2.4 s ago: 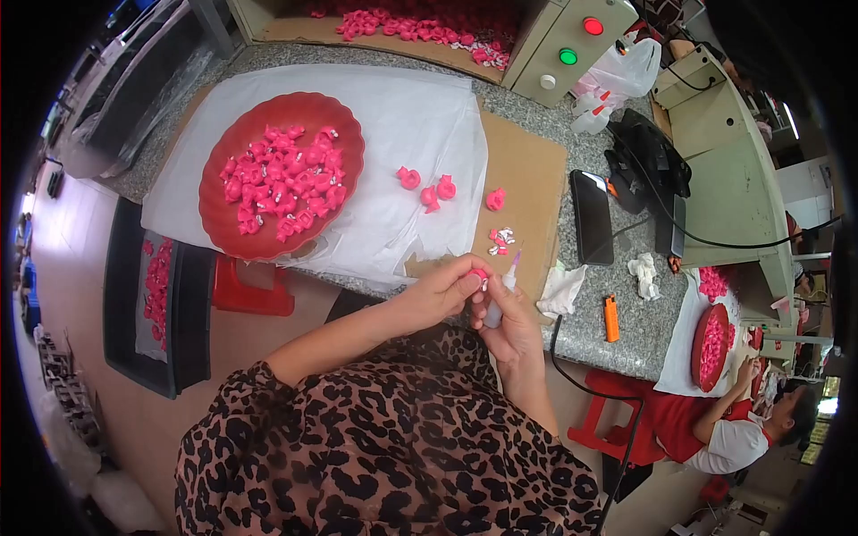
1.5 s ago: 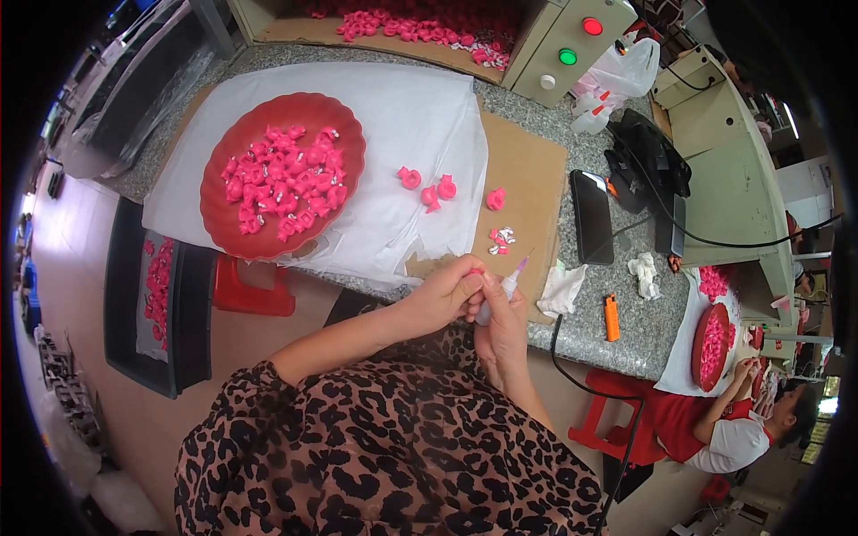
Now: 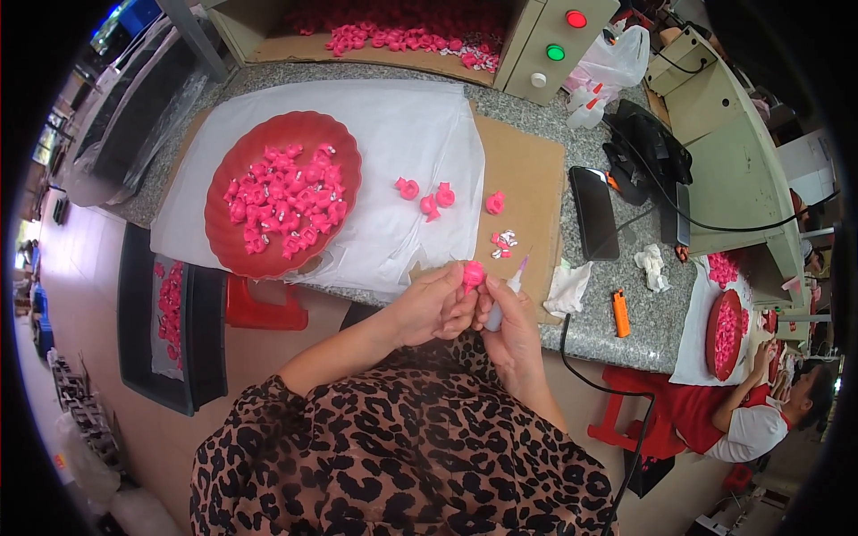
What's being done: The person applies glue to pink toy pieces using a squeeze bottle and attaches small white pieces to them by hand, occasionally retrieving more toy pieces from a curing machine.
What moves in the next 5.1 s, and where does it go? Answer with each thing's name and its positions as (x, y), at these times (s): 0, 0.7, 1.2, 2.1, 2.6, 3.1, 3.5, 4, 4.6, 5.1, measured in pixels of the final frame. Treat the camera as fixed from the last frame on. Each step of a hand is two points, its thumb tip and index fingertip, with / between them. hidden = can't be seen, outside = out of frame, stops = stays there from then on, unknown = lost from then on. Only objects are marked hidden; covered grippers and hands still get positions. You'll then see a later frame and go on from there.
glue squeeze bottle: (501, 303) (516, 293) (509, 276) (541, 294) (534, 298) (534, 299) (536, 297) (551, 287) (547, 283) (544, 280)
pink toy piece: (429, 206) (433, 201) (482, 272) (472, 257) (471, 260) stops
left hand: (464, 269)/(482, 298) (445, 216)/(427, 200) (481, 284)/(494, 262) (473, 268)/(481, 256) (472, 273)/(479, 258) (472, 273)/(479, 258) (471, 273)/(478, 258) stops
right hand: (499, 280)/(488, 292) (533, 280)/(519, 277) (525, 277)/(510, 264) (542, 292)/(551, 282) (527, 297)/(540, 291) (526, 297)/(539, 291) (528, 295)/(541, 289) (552, 282)/(558, 276) unknown

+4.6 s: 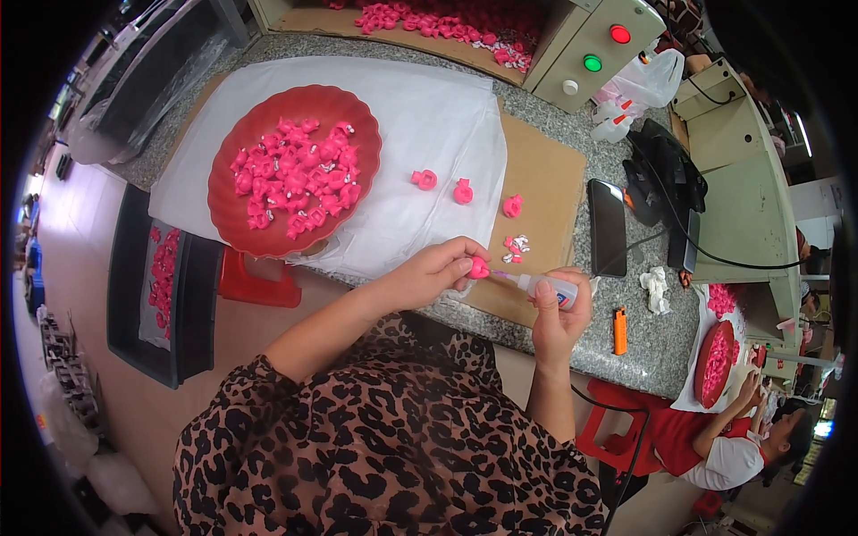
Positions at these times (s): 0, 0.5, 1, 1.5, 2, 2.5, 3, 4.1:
glue squeeze bottle: (555, 293) (552, 289) (550, 293) (549, 294) (540, 301) (550, 285) (549, 274) (510, 293)
small white piece: hidden hidden hidden hidden hidden hidden (518, 254) (487, 270)
left hand: (475, 269)/(489, 266) (474, 268)/(487, 266) (472, 266)/(484, 261) (472, 266)/(482, 259) (476, 273)/(470, 260) (472, 271)/(465, 263) (478, 268)/(485, 253) (482, 276)/(492, 267)

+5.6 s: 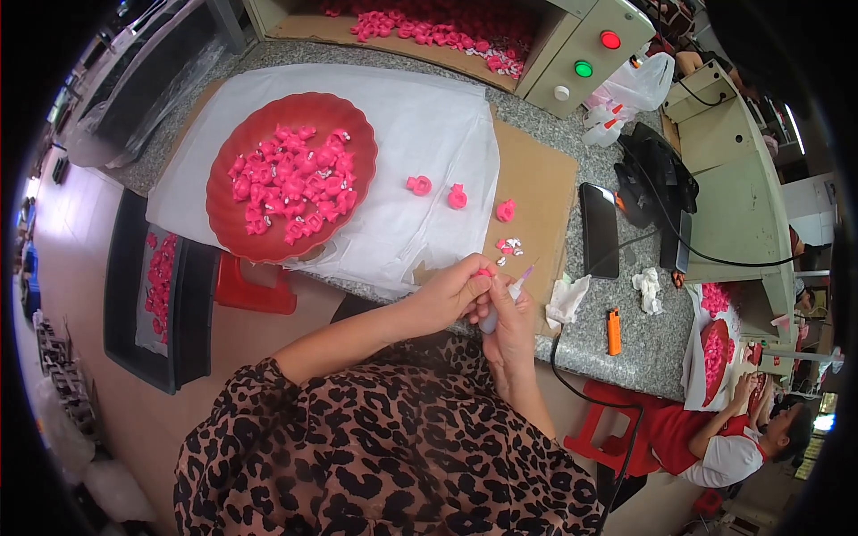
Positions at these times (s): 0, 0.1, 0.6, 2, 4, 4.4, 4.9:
glue squeeze bottle: (500, 306) (500, 306) (501, 307) (514, 297) (529, 304) (534, 301) (542, 289)
pink toy piece: (420, 185) (420, 185) (420, 185) hidden (468, 260) (469, 262) (468, 267)
left hand: (493, 282)/(499, 287) (493, 282)/(498, 288) (496, 282)/(499, 290) (419, 198)/(424, 183) (468, 271)/(472, 258) (465, 269)/(478, 251) (464, 270)/(481, 260)
right hand: (501, 278)/(488, 288) (501, 279)/(487, 287) (503, 280)/(490, 287) (531, 284)/(520, 272) (522, 302)/(533, 297) (533, 295)/(538, 291) (534, 284)/(542, 281)

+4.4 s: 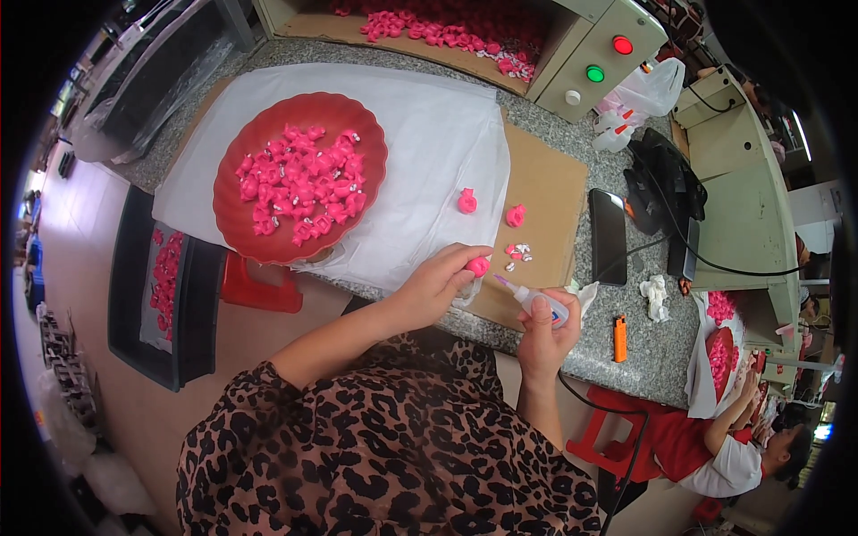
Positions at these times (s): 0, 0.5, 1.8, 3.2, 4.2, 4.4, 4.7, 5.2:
glue squeeze bottle: (542, 307) (550, 295) (542, 302) (553, 288) (517, 292) (519, 292) (512, 294) (506, 301)
small white piece: hidden hidden hidden (510, 266) (496, 272) (492, 271) (486, 271) (486, 277)
left hand: (473, 274)/(487, 256) (472, 275)/(490, 265) (472, 275)/(485, 262) (470, 278)/(463, 266) (475, 275)/(483, 261) (475, 276)/(481, 263) (476, 280)/(480, 266) (478, 284)/(479, 274)
right hand: (541, 301)/(546, 297) (542, 290)/(550, 287) (534, 297)/(545, 297) (547, 291)/(556, 274) (502, 280)/(500, 274) (499, 278)/(497, 275) (493, 279)/(490, 277) (493, 290)/(495, 284)

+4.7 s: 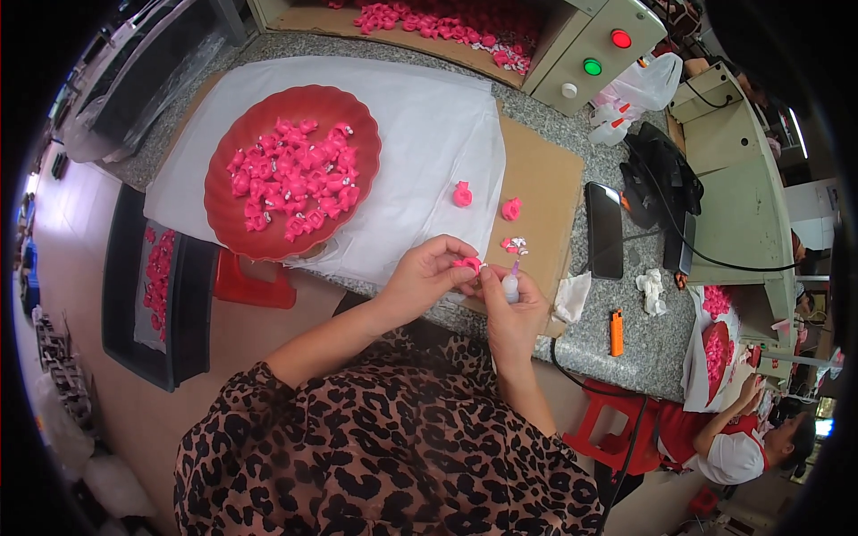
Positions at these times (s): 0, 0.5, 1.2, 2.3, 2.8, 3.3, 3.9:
glue squeeze bottle: (509, 288) (503, 295) (505, 297) (497, 306) (500, 304) stops
pink toy piece: (468, 264) (468, 269) (474, 271) (486, 277) (488, 275) (484, 278) (442, 232)
small white piece: (483, 265) (483, 271) (484, 275) hidden hidden (496, 281) hidden
left hand: (472, 274)/(476, 260) (474, 278)/(475, 268) (475, 277)/(479, 259) (497, 286)/(502, 287) (503, 284)/(506, 284) (494, 288)/(501, 276) (438, 240)/(448, 239)
right hand: (490, 273)/(487, 271) (489, 284)/(491, 278) (506, 275)/(499, 269) (504, 280)/(488, 280) (509, 277)/(492, 279) (510, 275)/(494, 281) (519, 278)/(496, 284)

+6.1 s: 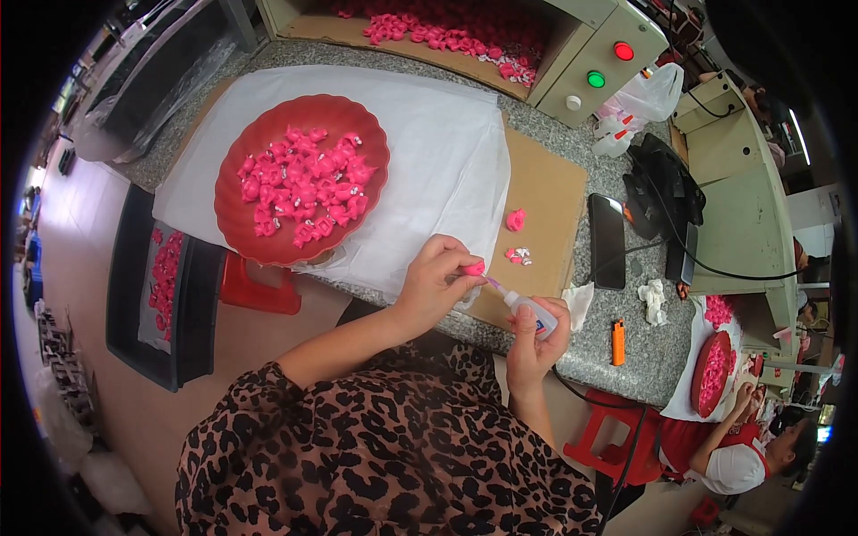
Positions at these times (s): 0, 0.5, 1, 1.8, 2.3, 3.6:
glue squeeze bottle: (532, 314) (536, 312) (549, 302) (549, 297) (543, 303) (532, 312)
right hand: (527, 311)/(536, 305) (533, 307)/(540, 301) (549, 296)/(552, 292) (544, 293)/(549, 289) (539, 298)/(545, 294) (528, 305)/(537, 301)

